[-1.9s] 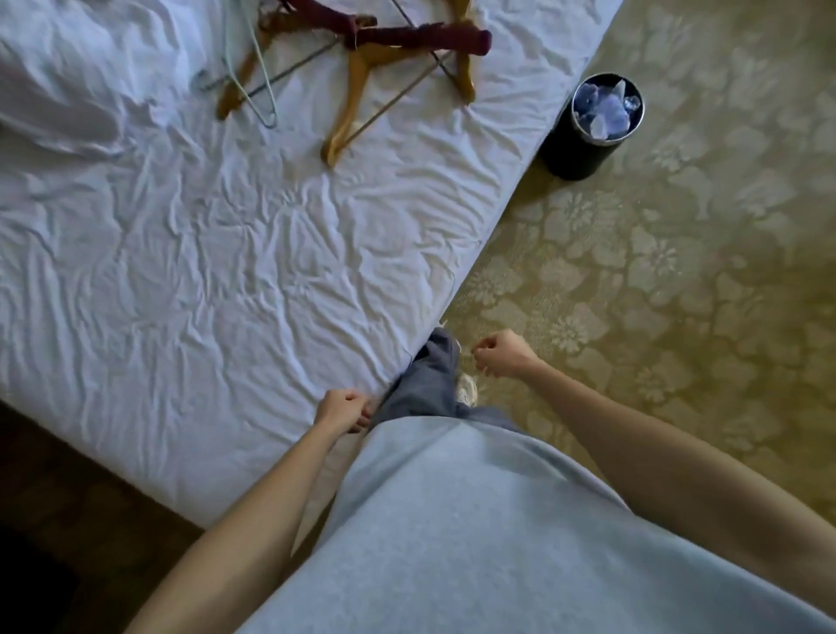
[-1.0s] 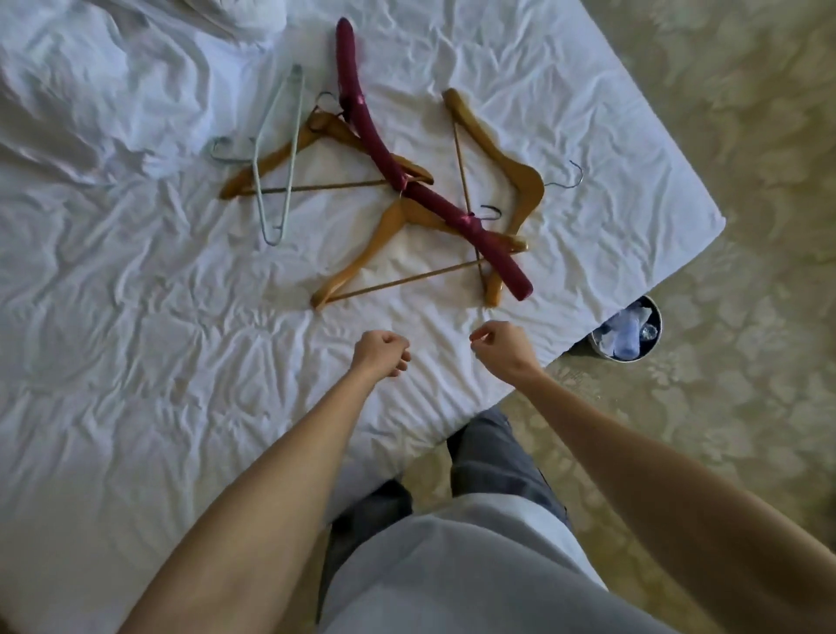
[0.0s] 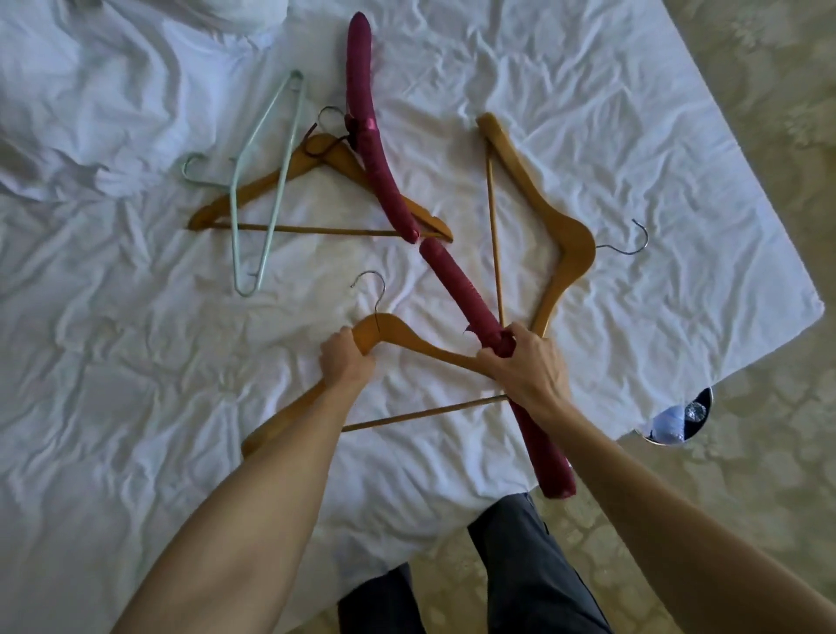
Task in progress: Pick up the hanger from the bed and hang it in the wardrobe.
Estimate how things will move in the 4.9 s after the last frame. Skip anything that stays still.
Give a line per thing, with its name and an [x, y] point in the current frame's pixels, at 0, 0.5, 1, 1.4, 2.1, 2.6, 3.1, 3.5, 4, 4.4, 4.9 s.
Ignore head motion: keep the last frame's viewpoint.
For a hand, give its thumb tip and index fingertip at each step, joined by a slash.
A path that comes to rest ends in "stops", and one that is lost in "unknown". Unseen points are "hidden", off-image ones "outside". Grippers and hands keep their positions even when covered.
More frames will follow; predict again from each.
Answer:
wide-shouldered wooden hanger: [381, 329] [349, 328] [334, 398] [169, 552] hidden hidden hidden hidden hidden hidden hidden
burgundy padded hanger: [496, 340] [463, 334] [467, 337] [290, 457] hidden hidden hidden hidden hidden hidden hidden
left hand: [373, 351]/[355, 342] [382, 328]/[357, 349] [361, 383]/[359, 394] [253, 545]/[252, 558] unknown
right hand: [481, 348]/[497, 345] [449, 346]/[482, 320] [449, 370]/[467, 366] [298, 552]/[314, 492] unknown

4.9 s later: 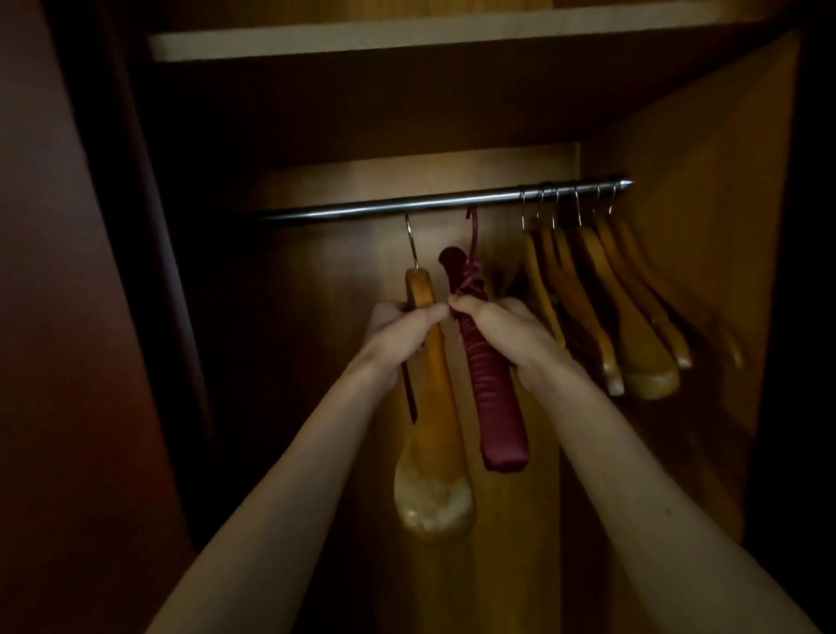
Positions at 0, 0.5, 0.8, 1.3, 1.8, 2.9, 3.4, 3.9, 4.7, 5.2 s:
wide-shouldered wooden hanger: [422, 295] [473, 227] [483, 249] [473, 255] [484, 267] hidden hidden hidden hidden hidden
burgundy padded hanger: [472, 298] [505, 230] [512, 248] [504, 268] [505, 267] hidden hidden hidden hidden hidden
left hand: [455, 307]/[445, 318] [495, 236]/[490, 243] [504, 258]/[497, 267] [494, 268]/[491, 276] [460, 347]/[467, 352] outside unknown
right hand: [448, 297]/[452, 311] [488, 223]/[497, 240] [500, 236]/[511, 253] [490, 251]/[497, 271] [507, 351]/[499, 355] outside unknown

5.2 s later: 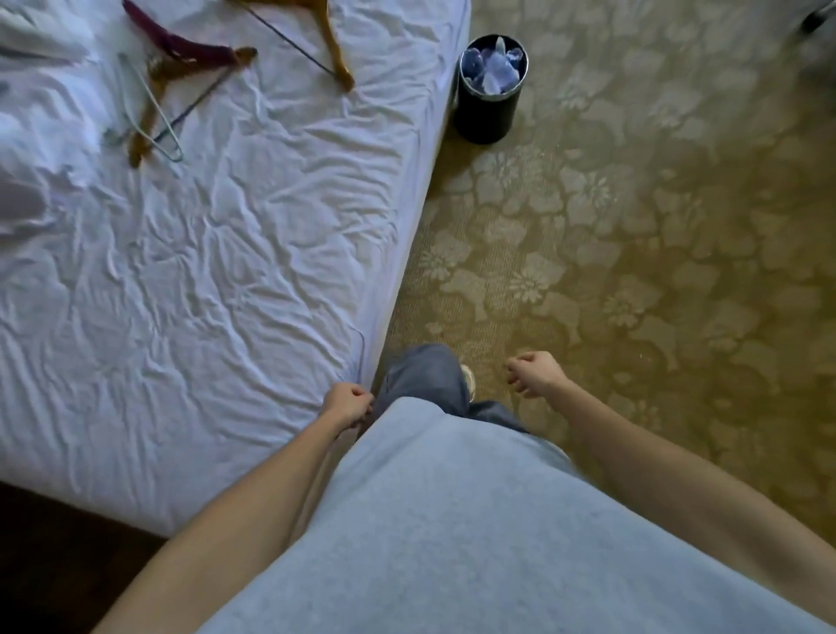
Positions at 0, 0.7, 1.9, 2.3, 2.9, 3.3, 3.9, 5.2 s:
burgundy padded hanger: [176, 46] [176, 46] [171, 36] [225, 14] outside outside outside outside
wide-shouldered wooden hanger: [315, 4] [315, 4] outside outside outside outside outside hidden
left hand: [364, 402]/[369, 414] [380, 92]/[387, 102] [204, 39]/[200, 62] [258, 29]/[237, 30] outside outside outside outside
right hand: [509, 364]/[506, 371] [535, 88]/[540, 98] [319, 28]/[328, 25] outside outside outside outside outside

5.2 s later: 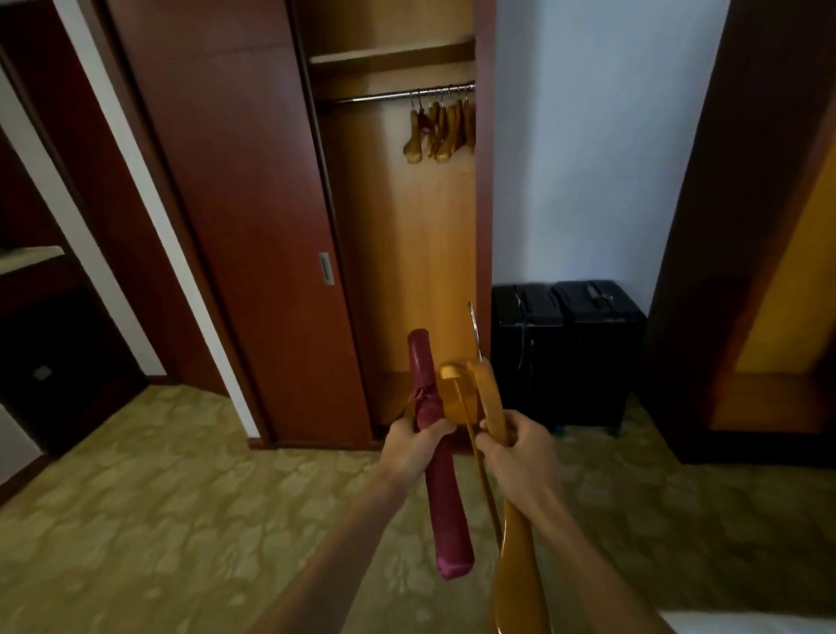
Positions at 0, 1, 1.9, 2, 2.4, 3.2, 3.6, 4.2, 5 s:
burgundy padded hanger: [428, 408] [350, 220] [374, 128] [377, 122] [386, 117] [395, 122] [392, 125] hidden hidden
wide-shouldered wooden hanger: [486, 387] [365, 200] [386, 124] [389, 121] [393, 115] [400, 120] [400, 122] hidden hidden
left hand: [457, 420]/[452, 427] [359, 224]/[360, 232] [380, 127]/[380, 134] [382, 123]/[383, 129] [391, 114]/[393, 122] [398, 118]/[403, 131] [391, 143]/[397, 152] [412, 302]/[410, 302] [388, 377]/[383, 375]
right hand: [474, 437]/[478, 427] [365, 218]/[366, 218] [382, 133]/[383, 137] [386, 130]/[387, 134] [392, 125]/[391, 128] [403, 131]/[401, 133] [405, 142]/[407, 145] [416, 293]/[416, 297] [352, 406]/[349, 407]

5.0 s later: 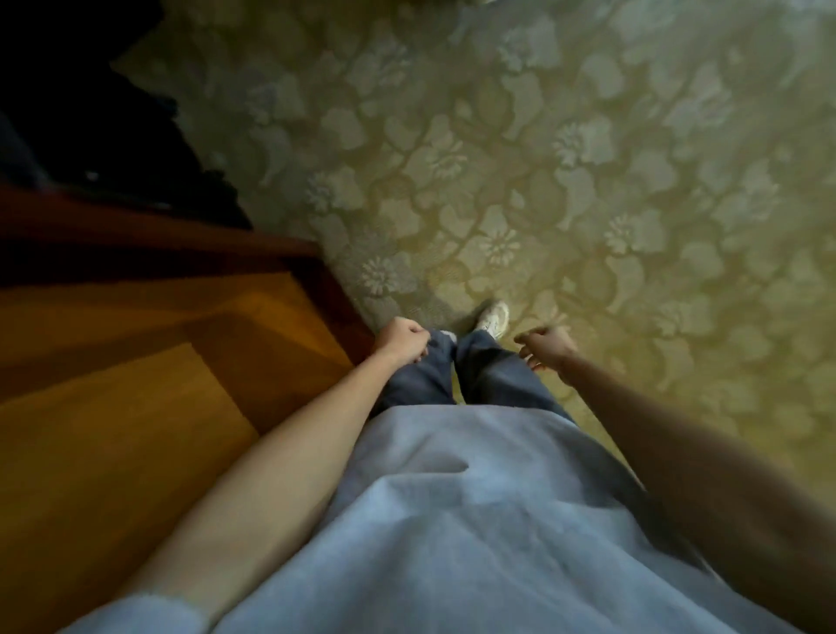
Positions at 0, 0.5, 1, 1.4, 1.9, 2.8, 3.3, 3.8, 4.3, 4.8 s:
left hand: [424, 337]/[426, 349] [543, 245]/[547, 257] [514, 152]/[528, 147] outside outside outside outside outside outside outside
right hand: [526, 343]/[522, 353] [659, 326]/[647, 331] [761, 57]/[742, 68] outside outside outside outside outside outside outside

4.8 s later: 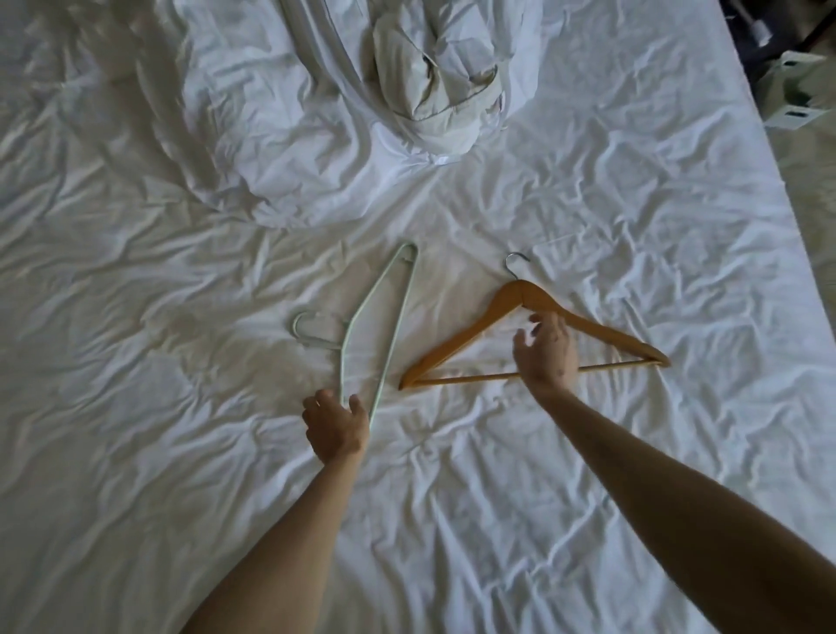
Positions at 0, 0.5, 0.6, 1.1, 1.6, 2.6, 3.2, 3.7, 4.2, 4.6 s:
mint green plastic hanger: [368, 345] [381, 362] [374, 378] [217, 609] hidden hidden hidden hidden hidden hidden
slim wooden hanger: [521, 294] [504, 301] [497, 311] [354, 374] outside hidden hidden hidden hidden hidden
left hand: [351, 398]/[333, 401] [365, 362]/[361, 390] [356, 364]/[356, 392] outside unknown
right hand: [520, 335]/[532, 325] [463, 336]/[476, 344] [468, 366]/[474, 376] outside unknown

